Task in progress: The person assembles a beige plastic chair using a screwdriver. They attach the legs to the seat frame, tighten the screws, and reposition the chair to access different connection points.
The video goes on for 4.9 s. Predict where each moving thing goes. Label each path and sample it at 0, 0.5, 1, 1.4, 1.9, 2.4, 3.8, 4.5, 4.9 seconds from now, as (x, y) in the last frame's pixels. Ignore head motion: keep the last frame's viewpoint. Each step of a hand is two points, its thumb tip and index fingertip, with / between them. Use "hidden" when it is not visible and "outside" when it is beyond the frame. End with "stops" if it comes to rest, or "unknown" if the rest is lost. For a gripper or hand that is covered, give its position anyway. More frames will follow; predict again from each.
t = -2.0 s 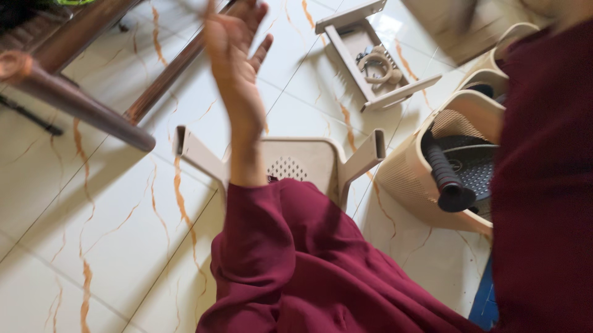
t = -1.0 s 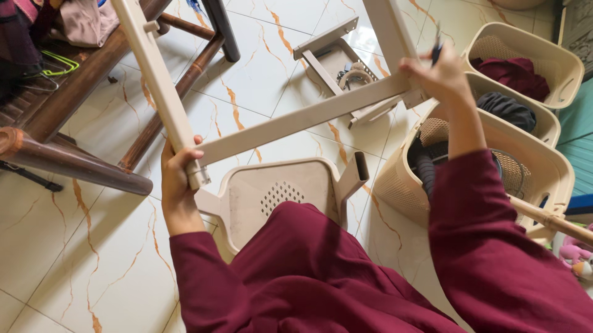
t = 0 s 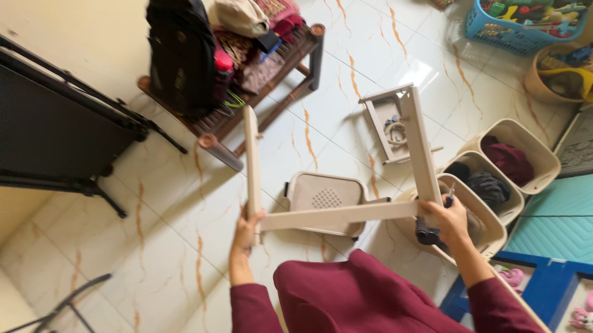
beige U-shaped plastic frame: (338, 216) (266, 206) (281, 162) (291, 129) (326, 95) (355, 102) (378, 124) (383, 121) (383, 121)
blue-handled screwdriver: (449, 199) (375, 200) (362, 210) (338, 205) (339, 177) (374, 166) (387, 167) (390, 153) (347, 117)
left hand: (263, 213)/(256, 199) (188, 198)/(178, 187) (227, 115)/(222, 101) (269, 69)/(272, 58) (329, 36)/(336, 28) (355, 55)/(358, 49) (370, 92)/(372, 86) (378, 90)/(380, 84) (382, 71)/(380, 72)
right hand: (424, 200)/(437, 200) (353, 198)/(370, 202) (345, 195)/(357, 207) (331, 187)/(334, 202) (336, 162)/(333, 176) (368, 155)/(372, 164) (383, 161)/(388, 168) (396, 147)/(391, 155) (352, 112)/(353, 119)

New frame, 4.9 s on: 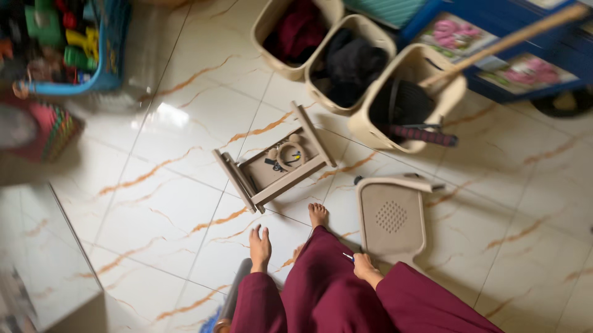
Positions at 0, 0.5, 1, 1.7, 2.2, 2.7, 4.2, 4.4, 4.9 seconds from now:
blue-handled screwdriver: (353, 259) (438, 289) outside outside outside outside (404, 245) stops
left hand: (267, 225)/(260, 221) (299, 247)/(307, 236) (445, 271)/(443, 263) (544, 279)/(538, 267) (496, 255)/(493, 231) outside (413, 260)/(404, 262) (416, 262)/(406, 264) (409, 254)/(406, 259)
right hand: (343, 253)/(347, 248) (433, 281)/(428, 276) outside outside outside outside (406, 245)/(402, 245) stops

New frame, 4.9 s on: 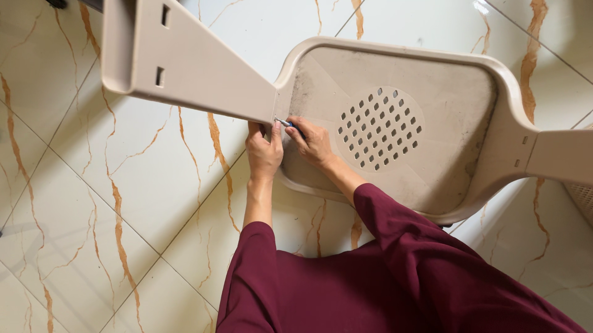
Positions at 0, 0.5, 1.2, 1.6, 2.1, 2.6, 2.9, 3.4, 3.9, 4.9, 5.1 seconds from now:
beige perforated plastic seat with legs: (379, 128) (380, 125) (377, 113) (371, 98) (372, 94) (369, 91) (370, 89) (368, 96) (372, 88) (371, 100) (369, 101)
left hand: (278, 121)/(268, 113) (280, 117)/(268, 112) (260, 104)/(247, 64) (258, 104)/(247, 66) (258, 103)/(246, 64) (257, 97)/(246, 63) (257, 95)/(246, 59) (256, 100)/(243, 64) (259, 101)/(246, 63) (268, 105)/(260, 73) (264, 101)/(259, 71)

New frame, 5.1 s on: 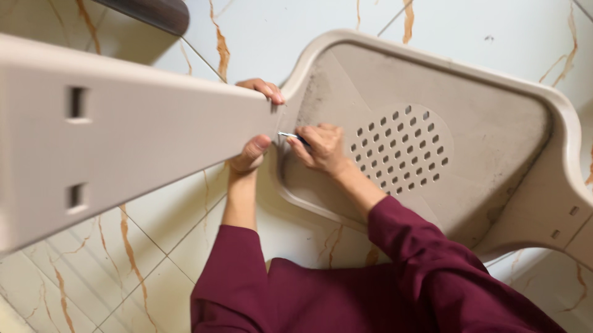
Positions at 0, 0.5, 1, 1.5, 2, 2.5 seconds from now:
left hand: (267, 141)/(265, 90) (272, 141)/(269, 93) (264, 129)/(261, 87) (262, 135)/(257, 86) (270, 138)/(266, 90) (260, 133)/(258, 85)
right hand: (289, 137)/(296, 137) (289, 137)/(294, 140) (289, 133)/(297, 152) (286, 135)/(294, 146) (285, 138)/(295, 142) (286, 130)/(300, 137)

